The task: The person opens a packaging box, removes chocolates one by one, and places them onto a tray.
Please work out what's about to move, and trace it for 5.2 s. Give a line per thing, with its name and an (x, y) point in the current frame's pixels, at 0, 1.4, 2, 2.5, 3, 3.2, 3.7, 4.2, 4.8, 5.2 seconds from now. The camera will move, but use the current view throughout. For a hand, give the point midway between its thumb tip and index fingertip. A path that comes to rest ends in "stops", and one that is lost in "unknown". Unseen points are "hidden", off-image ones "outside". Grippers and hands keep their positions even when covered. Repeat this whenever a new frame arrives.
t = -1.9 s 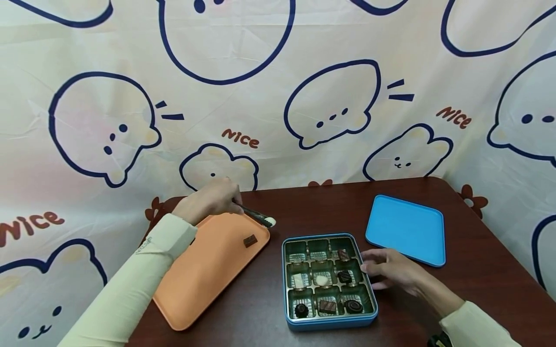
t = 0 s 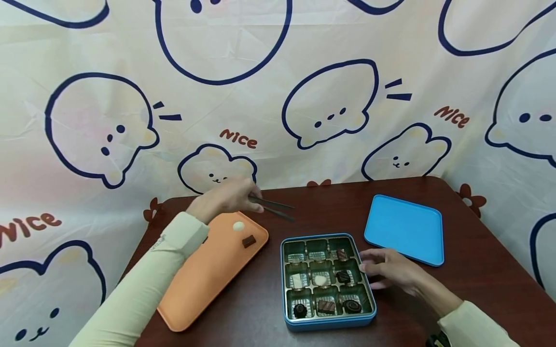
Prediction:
metal tongs: (273, 207) (327, 241) (331, 242) (332, 243) (332, 242) (331, 239) (324, 220) (285, 206) (248, 200) (228, 205)
brown rectangular chocolate: (342, 254) (342, 254) (342, 254) (342, 254) (342, 253) (343, 251) (340, 230) (302, 214) (264, 205) (241, 210)
left hand: (256, 209) (307, 239) (314, 239) (315, 240) (315, 238) (314, 236) (306, 221) (269, 210) (231, 205) (210, 208)

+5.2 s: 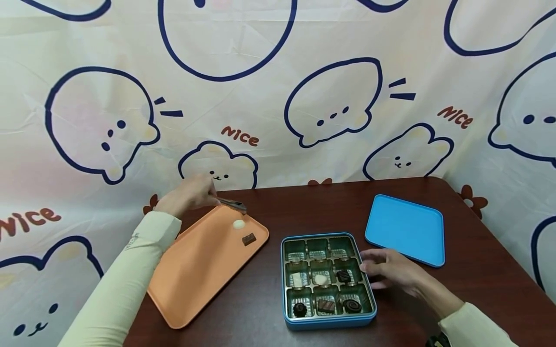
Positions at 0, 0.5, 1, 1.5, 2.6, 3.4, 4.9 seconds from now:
metal tongs: (228, 203) (216, 210) (215, 210) (222, 204) (283, 262) (284, 268) (288, 262)
brown rectangular chocolate: (242, 208) (230, 215) stops
left hand: (210, 206) (196, 211) (195, 213) (206, 208) (264, 262) (265, 265) (267, 256)

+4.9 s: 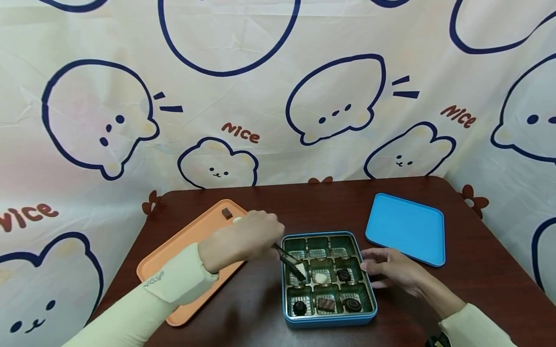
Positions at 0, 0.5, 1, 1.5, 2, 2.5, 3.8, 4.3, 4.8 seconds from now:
metal tongs: (289, 261) (264, 235) (236, 226) (223, 233) (219, 238) (227, 225) (308, 261) (312, 266) (314, 268)
white rectangular chocolate: (301, 269) (281, 241) (251, 231) (234, 239) (231, 244) stops
left hand: (268, 255) (239, 238) (214, 228) (201, 231) (198, 236) (206, 227) (290, 256) (296, 256) (299, 255)

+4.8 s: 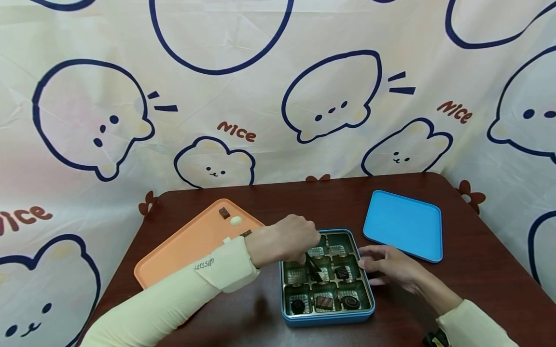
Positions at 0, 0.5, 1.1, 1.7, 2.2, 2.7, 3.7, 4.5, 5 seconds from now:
metal tongs: (311, 267) (311, 266) (306, 247) (260, 221) (226, 218) (213, 222) (214, 216) (304, 233) (328, 254)
white heart-shaped chocolate: (319, 275) (321, 274) (320, 257) (277, 229) (238, 224) (224, 230) (218, 229) stops
left hand: (296, 254) (295, 254) (285, 241) (237, 221) (203, 217) (190, 222) (191, 217) (283, 234) (310, 252)

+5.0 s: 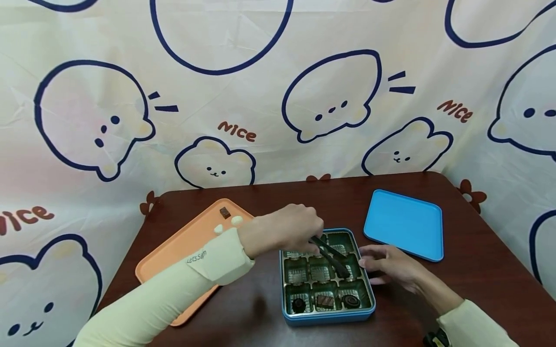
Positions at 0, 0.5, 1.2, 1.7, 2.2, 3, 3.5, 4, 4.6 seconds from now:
metal tongs: (328, 254) (334, 259) (339, 264) (339, 263) (340, 259) (305, 210) (265, 189) (231, 192) (201, 206)
dark square chocolate: (342, 272) (342, 272) (342, 272) (341, 273) (344, 270) (318, 221) (279, 198) (244, 199) (212, 214)
left hand: (310, 251) (315, 253) (329, 250) (334, 245) (328, 244) (282, 208) (241, 189) (205, 192) (181, 206)

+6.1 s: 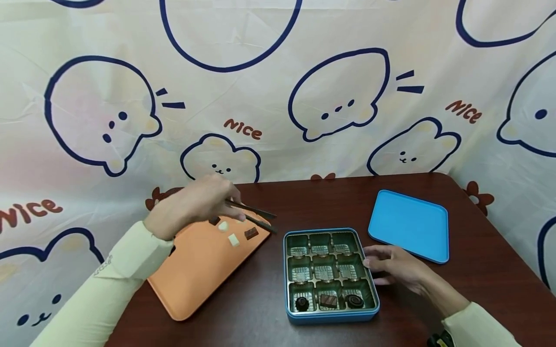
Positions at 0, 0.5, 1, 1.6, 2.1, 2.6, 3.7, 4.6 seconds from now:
metal tongs: (254, 216) (283, 261) (283, 284) (291, 290) (293, 291) (295, 289) (253, 234) (215, 237)
round dark chocolate: (301, 304) (301, 304) (301, 304) (301, 304) (301, 304) (304, 303) (271, 246) (229, 246)
left hand: (235, 217) (259, 259) (260, 281) (268, 288) (273, 288) (274, 283) (233, 237) (192, 236)

